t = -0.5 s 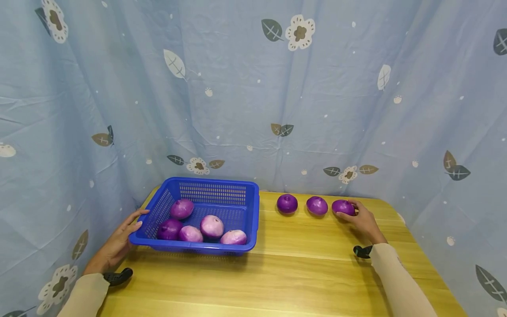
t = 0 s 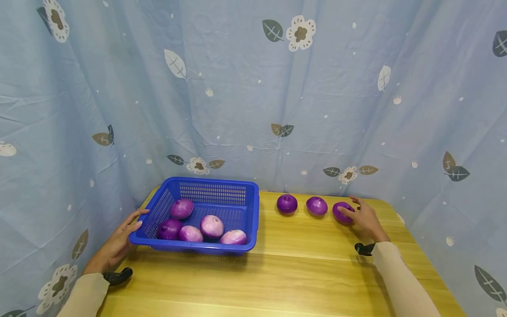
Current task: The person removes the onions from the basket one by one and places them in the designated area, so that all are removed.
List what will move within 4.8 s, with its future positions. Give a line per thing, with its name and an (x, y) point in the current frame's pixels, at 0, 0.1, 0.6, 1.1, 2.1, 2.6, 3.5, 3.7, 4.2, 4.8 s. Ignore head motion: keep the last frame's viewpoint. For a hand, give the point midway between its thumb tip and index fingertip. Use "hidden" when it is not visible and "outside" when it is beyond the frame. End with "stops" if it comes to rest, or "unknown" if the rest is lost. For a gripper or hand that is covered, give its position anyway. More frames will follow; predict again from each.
purple onion with pale underside: (212, 226) (212, 226) (212, 226) (212, 226) (212, 226) (212, 226) (212, 227) (213, 227) (215, 218) (223, 216)
right hand: (343, 202) (344, 199) (329, 187) (294, 179) (224, 193) (203, 200) (197, 228) (201, 229) (207, 219) (214, 219)

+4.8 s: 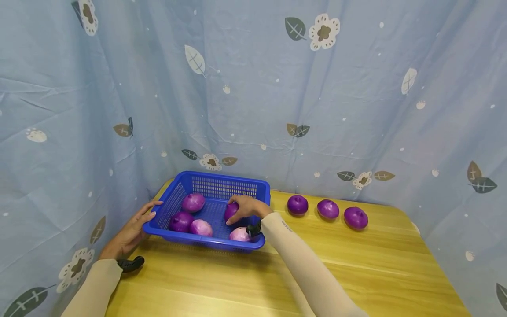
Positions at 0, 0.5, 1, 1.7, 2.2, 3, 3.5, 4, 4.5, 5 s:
purple onion with pale underside: (234, 213) (229, 204) (237, 195) (258, 194) (272, 196) (290, 206) (298, 214) (302, 222) (302, 225) (300, 227)
right hand: (225, 215) (223, 206) (231, 195) (252, 195) (266, 196) (285, 206) (293, 214) (297, 221) (297, 224) (296, 226)

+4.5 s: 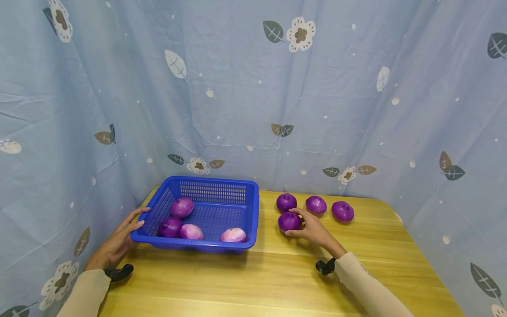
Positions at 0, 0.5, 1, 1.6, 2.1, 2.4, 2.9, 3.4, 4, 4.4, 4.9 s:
right hand: (286, 222) (285, 224) (287, 221) (280, 203) (260, 194) (243, 193) (216, 197) (198, 206) (187, 223) (185, 232) (188, 232)

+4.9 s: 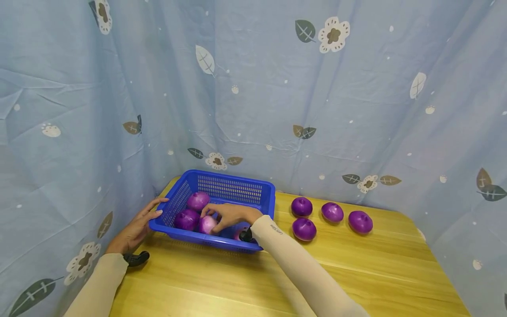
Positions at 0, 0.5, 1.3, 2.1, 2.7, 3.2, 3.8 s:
purple onion with pale underside: (208, 225) (220, 217) (222, 216) (227, 204) (241, 195) (258, 193) (281, 194)
right hand: (203, 226) (218, 218) (216, 218) (221, 206) (235, 196) (254, 193) (278, 195)

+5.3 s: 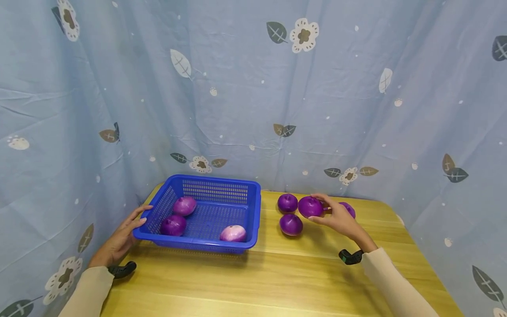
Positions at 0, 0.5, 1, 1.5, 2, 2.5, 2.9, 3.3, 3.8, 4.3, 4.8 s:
purple onion with pale underside: (311, 207) (317, 219) (321, 225) stops
right hand: (308, 208) (316, 219) (319, 225) (320, 228) (322, 226) (316, 208) (302, 201) (279, 198) (245, 204) (224, 221) (226, 236)

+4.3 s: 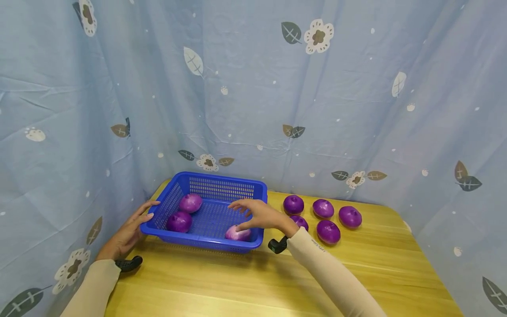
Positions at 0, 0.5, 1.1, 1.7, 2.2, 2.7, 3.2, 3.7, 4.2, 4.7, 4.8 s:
purple onion with pale underside: (238, 233) (237, 232) (237, 231) (238, 229) (239, 228) (240, 219) (253, 211) (273, 206) (292, 206) (316, 207) (321, 207)
right hand: (230, 220) (231, 235) (231, 237) (233, 233) (231, 232) (233, 221) (248, 211) (268, 206) (289, 205) (314, 206) (318, 206)

